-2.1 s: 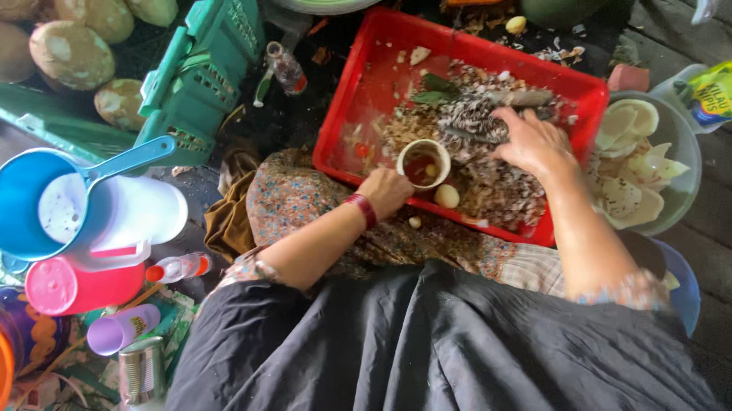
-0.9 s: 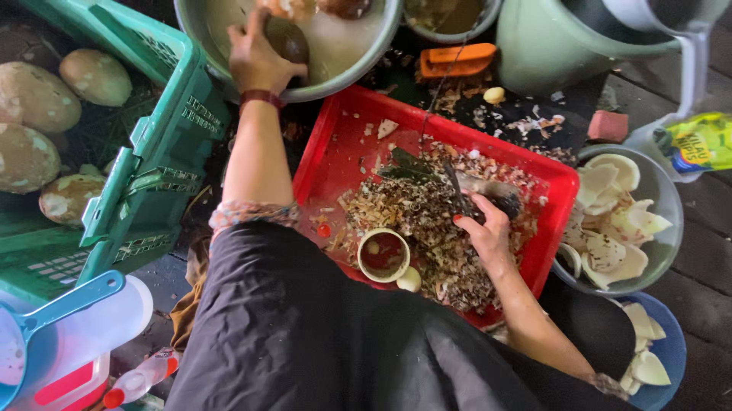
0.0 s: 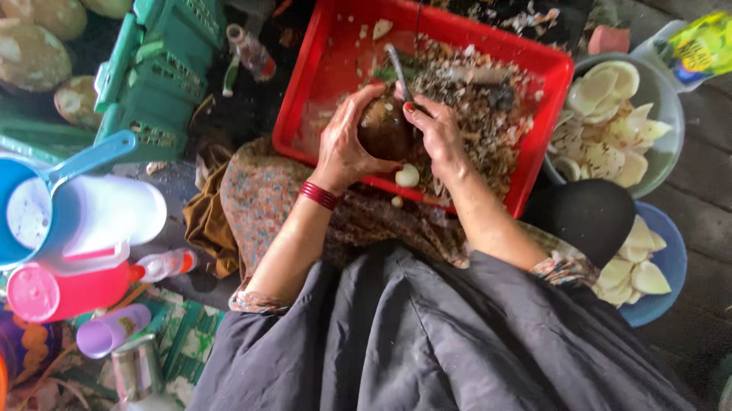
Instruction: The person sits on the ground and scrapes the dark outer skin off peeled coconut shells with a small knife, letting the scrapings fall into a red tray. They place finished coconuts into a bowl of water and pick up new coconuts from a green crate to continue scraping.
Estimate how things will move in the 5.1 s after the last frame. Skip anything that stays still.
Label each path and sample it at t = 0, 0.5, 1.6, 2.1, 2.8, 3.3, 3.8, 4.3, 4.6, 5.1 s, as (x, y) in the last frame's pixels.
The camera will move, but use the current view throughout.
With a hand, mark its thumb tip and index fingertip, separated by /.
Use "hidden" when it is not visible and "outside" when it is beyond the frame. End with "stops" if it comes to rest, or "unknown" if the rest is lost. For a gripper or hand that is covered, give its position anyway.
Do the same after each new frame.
small knife with dark handle: (400, 78) (423, 76) (381, 109) (379, 92) (406, 100) (426, 80) (365, 123) (398, 85) (407, 103) (411, 101)
left hand: (397, 159)/(368, 84) (384, 167)/(356, 89) (398, 150)/(372, 91) (399, 148)/(386, 88) (409, 159)/(392, 97) (405, 162)/(384, 91) (406, 144)/(385, 95) (405, 157)/(394, 96) (405, 152)/(383, 90) (405, 152)/(395, 98)
right hand: (412, 107)/(401, 90) (427, 109)/(414, 96) (393, 132)/(388, 117) (404, 135)/(397, 120) (412, 110)/(407, 108) (426, 111)/(418, 111) (406, 127)/(402, 103) (416, 114)/(408, 114) (411, 129)/(411, 120) (413, 117)/(406, 104)

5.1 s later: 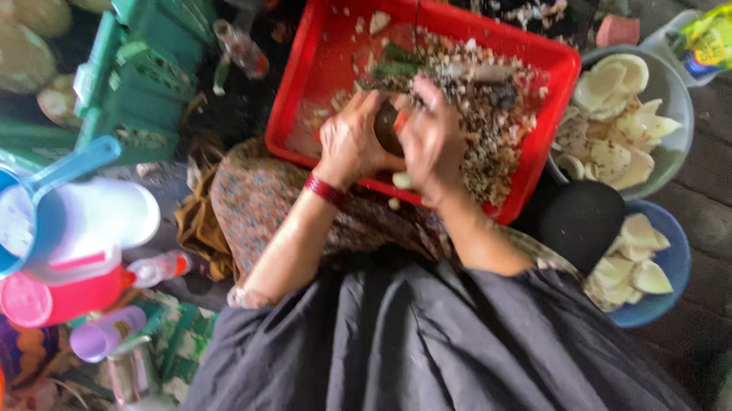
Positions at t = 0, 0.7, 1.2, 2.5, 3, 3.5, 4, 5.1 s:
dark brown coconut: (388, 128) (391, 124) (389, 132) (402, 136) (406, 132) (397, 126) (400, 129) (389, 123)
left hand: (404, 153)/(393, 96) (406, 153)/(389, 87) (409, 149)/(398, 99) (410, 167)/(402, 107) (407, 165)/(398, 102) (413, 155)/(399, 95) (415, 151)/(403, 97) (406, 152)/(395, 94)
right hand: (412, 116)/(404, 102) (418, 121)/(412, 126) (402, 120)/(402, 105) (409, 109)/(402, 99) (424, 106)/(413, 110) (417, 122)/(415, 115) (421, 121)/(419, 122) (412, 116)/(414, 97)

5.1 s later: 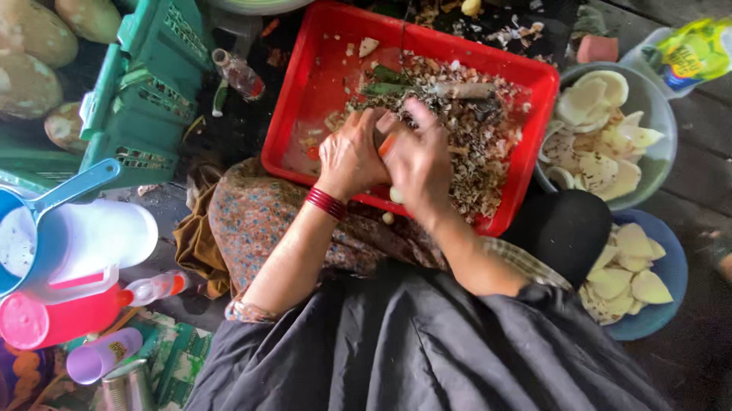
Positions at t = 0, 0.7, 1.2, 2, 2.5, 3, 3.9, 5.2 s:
dark brown coconut: (381, 139) (395, 149) (388, 145) (380, 140) (388, 146) (391, 144) (390, 141) (395, 149)
small knife with dark handle: hidden (414, 122) (396, 103) (401, 125) (403, 118) (399, 105) (394, 103) (372, 135)
right hand: (403, 133)/(404, 115) (412, 119)/(400, 122) (403, 119)/(393, 124) (394, 141)/(393, 122) (411, 115)/(400, 118) (423, 125)/(395, 115) (403, 110)/(390, 119) (406, 118)/(398, 119)

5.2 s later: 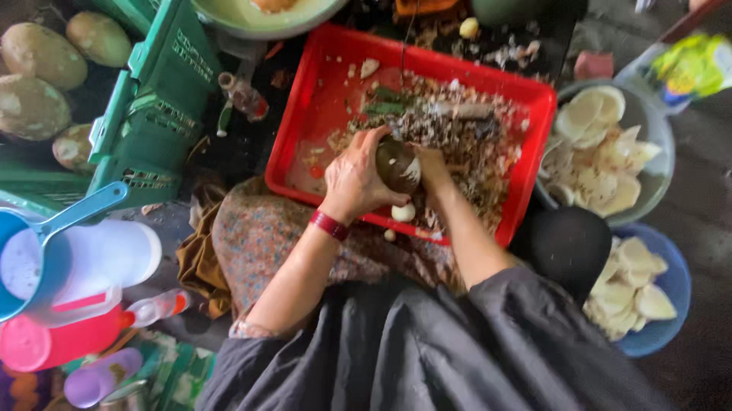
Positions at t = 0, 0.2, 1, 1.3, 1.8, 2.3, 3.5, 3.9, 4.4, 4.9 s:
dark brown coconut: (396, 166) (380, 155) (384, 161) (392, 155) (387, 154) (388, 160) (383, 153) (389, 158) stops
small knife with dark handle: (373, 151) (370, 156) (403, 131) (400, 118) (403, 116) (403, 127) (369, 139) (400, 134) (371, 156) (394, 107)
left hand: (404, 196)/(389, 129) (405, 191)/(384, 127) (400, 185)/(385, 127) (404, 188)/(387, 123) (403, 188)/(384, 118) (404, 190)/(388, 130) (409, 173)/(391, 122) (409, 175)/(389, 138) (398, 171)/(387, 123) (404, 188)/(389, 133)
right hand: (407, 135)/(399, 135) (404, 167)/(407, 159) (398, 147)/(392, 134) (404, 130)/(405, 123) (419, 132)/(406, 126) (416, 141)/(408, 142) (404, 140)/(402, 134) (405, 152)/(404, 140) (399, 155)/(403, 136) (397, 129)/(391, 124)

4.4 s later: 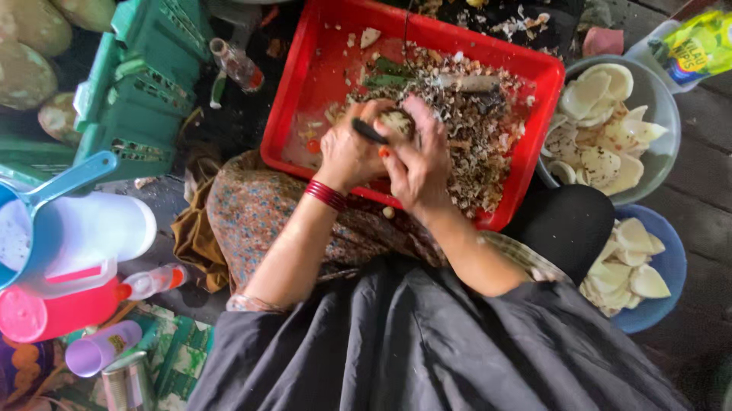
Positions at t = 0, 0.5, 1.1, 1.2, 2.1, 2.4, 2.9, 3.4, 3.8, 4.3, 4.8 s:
dark brown coconut: (391, 130) (392, 136) (391, 141) (385, 137) (386, 134) (388, 131) (388, 139) (382, 134) (379, 141) (385, 137) (384, 129)
small knife with dark handle: (371, 132) (395, 81) (425, 81) (411, 108) (405, 89) (395, 71) (407, 84) (402, 106) (370, 120) (409, 109) (391, 103)
left hand: (398, 149)/(388, 98) (403, 167)/(390, 108) (407, 175)/(387, 104) (401, 161)/(380, 95) (396, 162)/(379, 90) (400, 157)/(386, 99) (401, 164)/(387, 95) (399, 156)/(385, 103) (404, 169)/(387, 107) (404, 160)/(382, 99) (398, 150)/(379, 101)
right hand: (399, 132)/(404, 112) (398, 105)/(392, 100) (433, 109)/(420, 104) (408, 123)/(407, 112) (415, 122)/(412, 117) (396, 93)/(396, 79) (416, 102)/(405, 98) (393, 119)/(391, 103) (403, 123)/(404, 110) (412, 132)/(418, 115) (397, 125)/(398, 114)

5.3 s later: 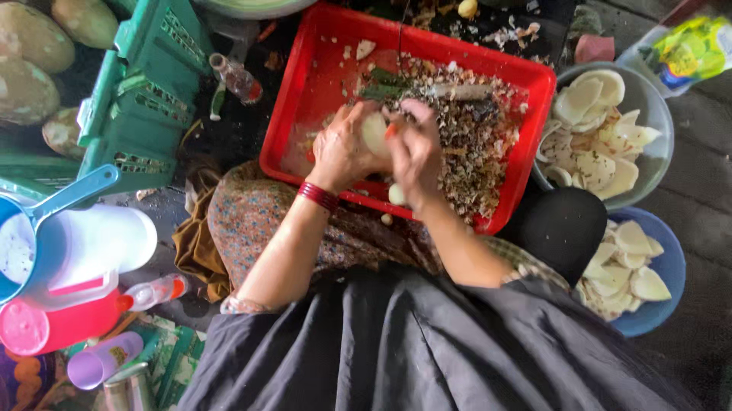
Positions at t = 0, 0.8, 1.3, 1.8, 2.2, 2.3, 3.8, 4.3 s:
dark brown coconut: (375, 135) (385, 148) (389, 148) (381, 140) (378, 139) (389, 149) (383, 134) (382, 136)
small knife with dark handle: (395, 116) (395, 92) (415, 98) (363, 132) (387, 114) (400, 109) (410, 103) (410, 105)
left hand: (398, 153)/(379, 102) (403, 167)/(384, 116) (399, 177)/(388, 118) (401, 155)/(381, 108) (399, 159)/(380, 109) (393, 169)/(385, 114) (395, 158)/(374, 99) (400, 169)/(385, 107)
right hand: (397, 120)/(396, 111) (399, 124)/(389, 119) (418, 117)/(409, 118) (387, 138)/(388, 123) (402, 131)/(404, 123) (410, 117)/(406, 118) (416, 121)/(415, 118) (406, 119)/(414, 107)

